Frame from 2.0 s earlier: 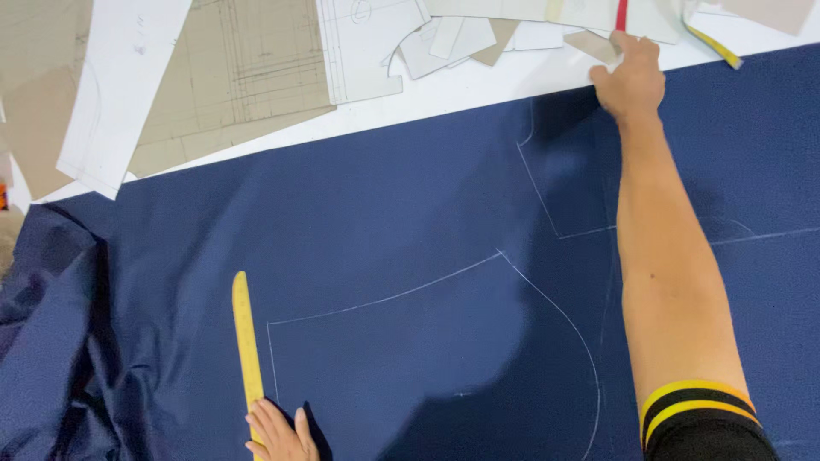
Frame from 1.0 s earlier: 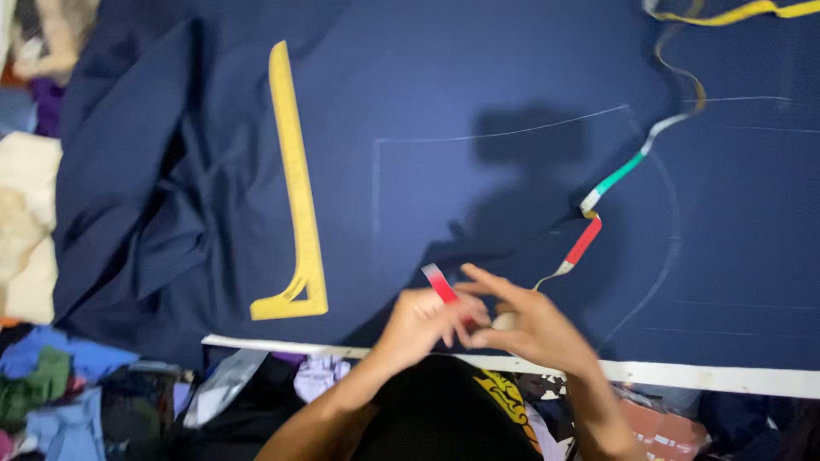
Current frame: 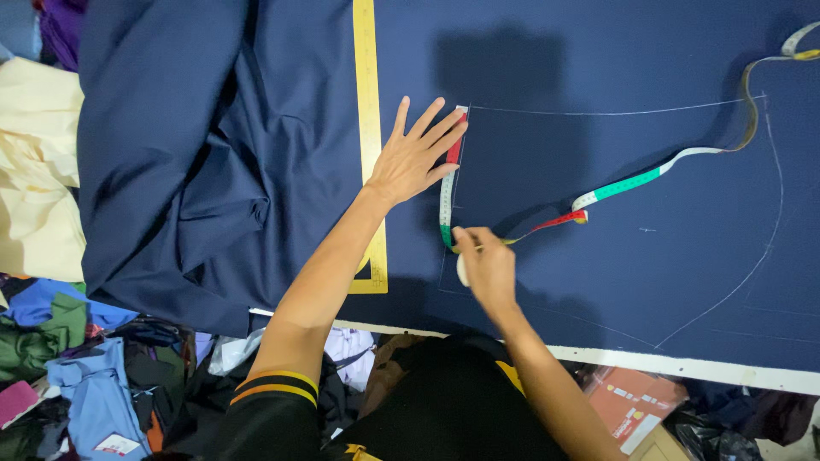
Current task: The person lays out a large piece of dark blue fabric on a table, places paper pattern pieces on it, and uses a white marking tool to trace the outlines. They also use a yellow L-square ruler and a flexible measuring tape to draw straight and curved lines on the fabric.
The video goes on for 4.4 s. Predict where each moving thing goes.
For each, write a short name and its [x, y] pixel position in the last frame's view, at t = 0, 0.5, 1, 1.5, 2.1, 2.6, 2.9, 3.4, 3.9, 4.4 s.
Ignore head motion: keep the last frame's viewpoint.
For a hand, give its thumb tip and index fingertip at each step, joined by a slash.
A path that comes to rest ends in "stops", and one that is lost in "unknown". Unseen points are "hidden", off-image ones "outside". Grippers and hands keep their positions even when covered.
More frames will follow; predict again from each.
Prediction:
multicolored measuring tape: [628, 183] [625, 184] [623, 185] [623, 185] [623, 186] [625, 186] [627, 186] [647, 177] [668, 174] [648, 180]
white tailor's chalk: [463, 270] [494, 180] [479, 155] [474, 156] [463, 159] [470, 220] [454, 247] [576, 199] [605, 181] [537, 170]
left hand: [455, 170]/[464, 120] [458, 191]/[465, 120] [458, 193]/[465, 121] [460, 194]/[466, 122] [458, 192]/[463, 120] [459, 193]/[461, 120] [464, 188]/[452, 130] [493, 212]/[476, 172] stops
right hand: [459, 233]/[464, 234] [496, 185]/[502, 170] [479, 158]/[482, 148] [474, 159]/[476, 148] [469, 163]/[467, 154] [470, 220]/[469, 206] [457, 244]/[454, 239] [571, 199]/[581, 190] [603, 175]/[608, 170] [534, 166]/[547, 162]

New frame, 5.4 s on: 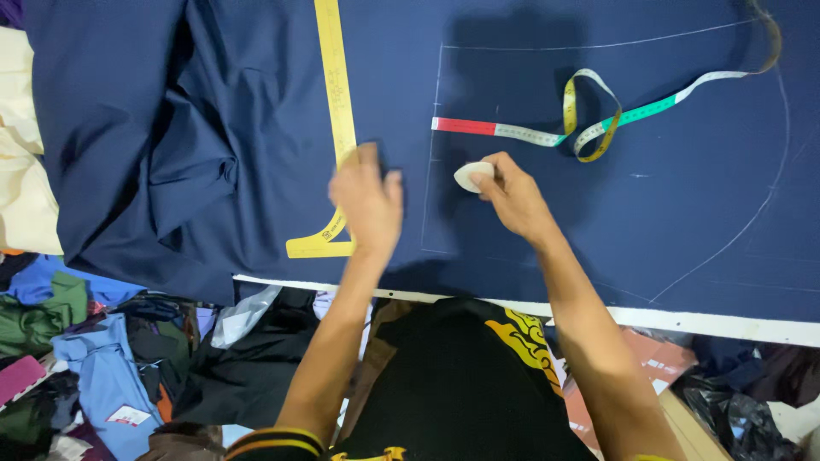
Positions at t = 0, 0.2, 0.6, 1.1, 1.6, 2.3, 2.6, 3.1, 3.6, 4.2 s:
yellow L-square ruler: [341, 118] [341, 116] [379, 107] [561, 138] [555, 103] [556, 98] [552, 101] [532, 107] [551, 104] [570, 126]
multicolored measuring tape: [637, 114] [672, 99] outside stops
white tailor's chalk: [474, 175] [599, 83] [741, 118] outside [604, 23] [527, 19] [475, 51] [451, 65] [520, 78] [658, 188]
left hand: [398, 177]/[372, 148] [358, 174]/[328, 160] [382, 157]/[374, 146] [520, 160]/[512, 119] [522, 115]/[468, 97] [526, 107]/[475, 90] [525, 109]/[475, 92] [526, 112]/[475, 95] [525, 113]/[473, 96] [475, 152]/[481, 109]
right hand: [483, 168]/[483, 160] [615, 89]/[618, 74] [761, 117]/[756, 112] outside [606, 18]/[609, 16] [524, 18]/[527, 11] [480, 49]/[479, 38] [456, 65]/[454, 57] [532, 78]/[531, 66] [664, 189]/[669, 176]

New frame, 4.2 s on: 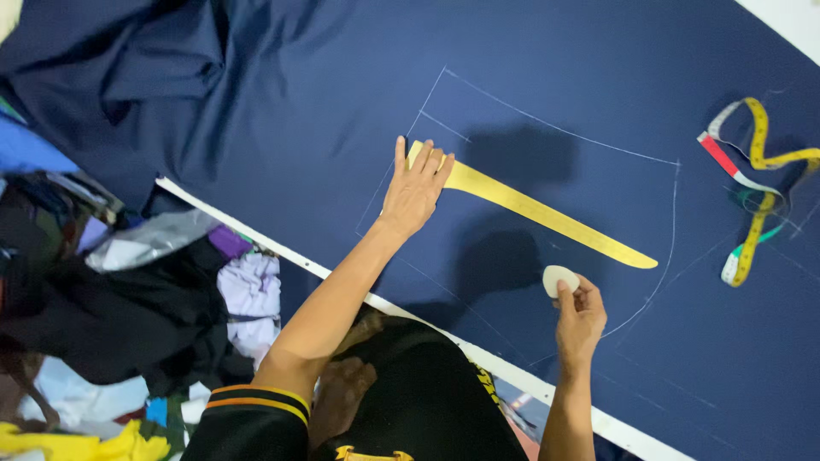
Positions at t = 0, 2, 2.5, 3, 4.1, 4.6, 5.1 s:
yellow L-square ruler: [512, 200] outside stops
white tailor's chalk: [560, 280] [479, 356] [588, 388] [796, 320] hidden hidden hidden
white rectangular pattern piece: hidden hidden hidden hidden outside [691, 101] [691, 101]
pattern strip with angled ends: hidden hidden hidden hidden outside outside [777, 7]
right hand: [564, 282]/[571, 275] [483, 362]/[488, 351] [617, 387]/[600, 381] [793, 296]/[803, 293] outside outside outside

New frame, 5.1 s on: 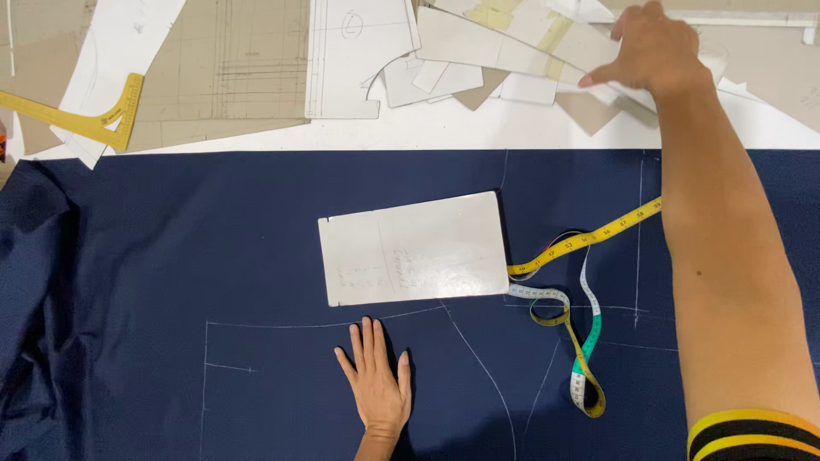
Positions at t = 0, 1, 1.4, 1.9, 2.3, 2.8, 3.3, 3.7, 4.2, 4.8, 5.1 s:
white tailor's chalk: hidden [805, 88] [691, 399] outside outside hidden hidden hidden hidden hidden hidden
curved pattern strip with rounded ends: [564, 36] [700, 75] [735, 431] outside outside outside outside outside outside outside outside
pattern strip with angled ends: [545, 64] [657, 119] outside stops
left hand: [403, 352]/[372, 323] [411, 339]/[380, 310] [415, 373]/[385, 338] outside outside outside outside outside outside outside outside
right hand: [582, 90]/[622, 33] [708, 102]/[768, 86] [704, 460]/[696, 452] outside outside outside outside outside outside outside outside

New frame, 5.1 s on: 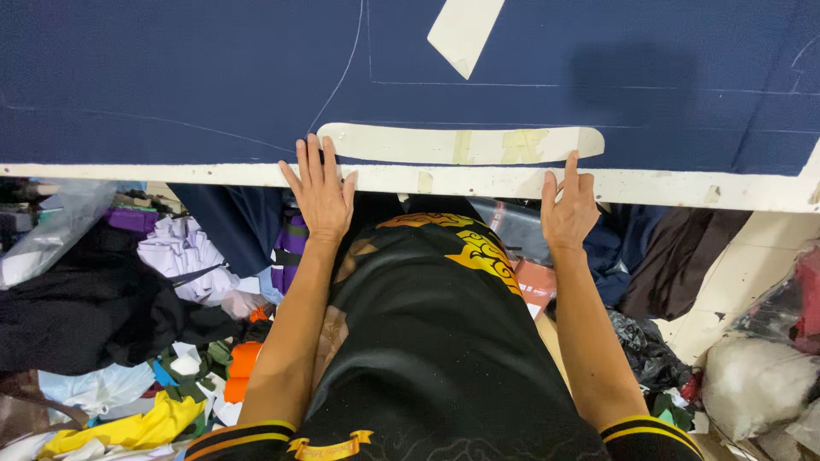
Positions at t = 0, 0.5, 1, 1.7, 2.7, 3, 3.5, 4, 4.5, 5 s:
left hand: [354, 173]/[325, 140] [376, 178]/[353, 143] [377, 175]/[348, 139] [375, 174]/[348, 140] [380, 178]/[360, 144] [382, 177]/[360, 142] [378, 183]/[357, 148] [369, 172]/[342, 142] [375, 172]/[348, 141] [377, 172]/[351, 140]

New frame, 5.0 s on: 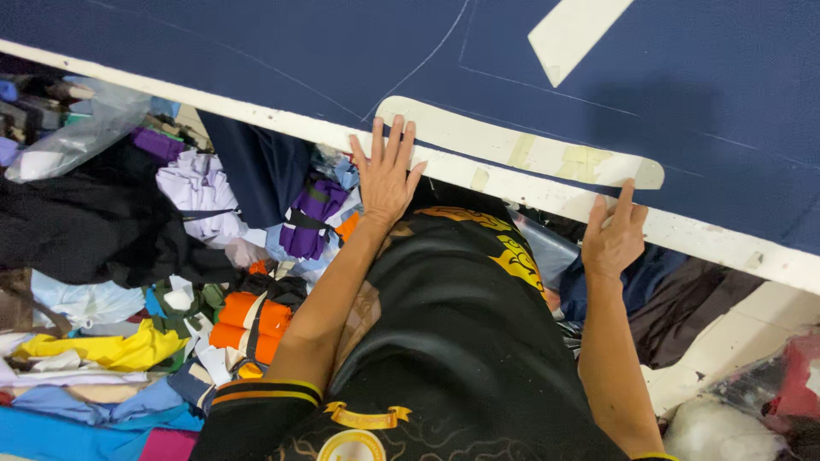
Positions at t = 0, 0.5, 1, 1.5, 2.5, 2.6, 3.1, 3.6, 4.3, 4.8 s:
white tailor's chalk: hidden hidden hidden [427, 75] [449, 107] [476, 115] [446, 167] [399, 142] [442, 155] [456, 161]
curved pattern strip with rounded ends: [521, 150] [512, 155] [513, 152] [530, 144] [546, 155] [500, 146] [537, 163] [562, 172] [594, 180] [596, 183]
left hand: [425, 161]/[409, 123] [418, 168]/[402, 128] [419, 162]/[401, 126] [435, 156]/[419, 116] [436, 158]/[424, 120] [435, 156]/[423, 119] [419, 126]/[437, 127] [443, 117]/[470, 139] [479, 127]/[502, 154] [483, 124]/[501, 149]
right hand: [598, 200]/[631, 182] [593, 204]/[623, 187] [610, 176]/[628, 180] [429, 78]/[429, 64] [456, 113]/[453, 100] [482, 119]/[480, 108] [443, 173]/[453, 166] [400, 149]/[403, 139] [430, 139]/[445, 148] [455, 172]/[466, 167]

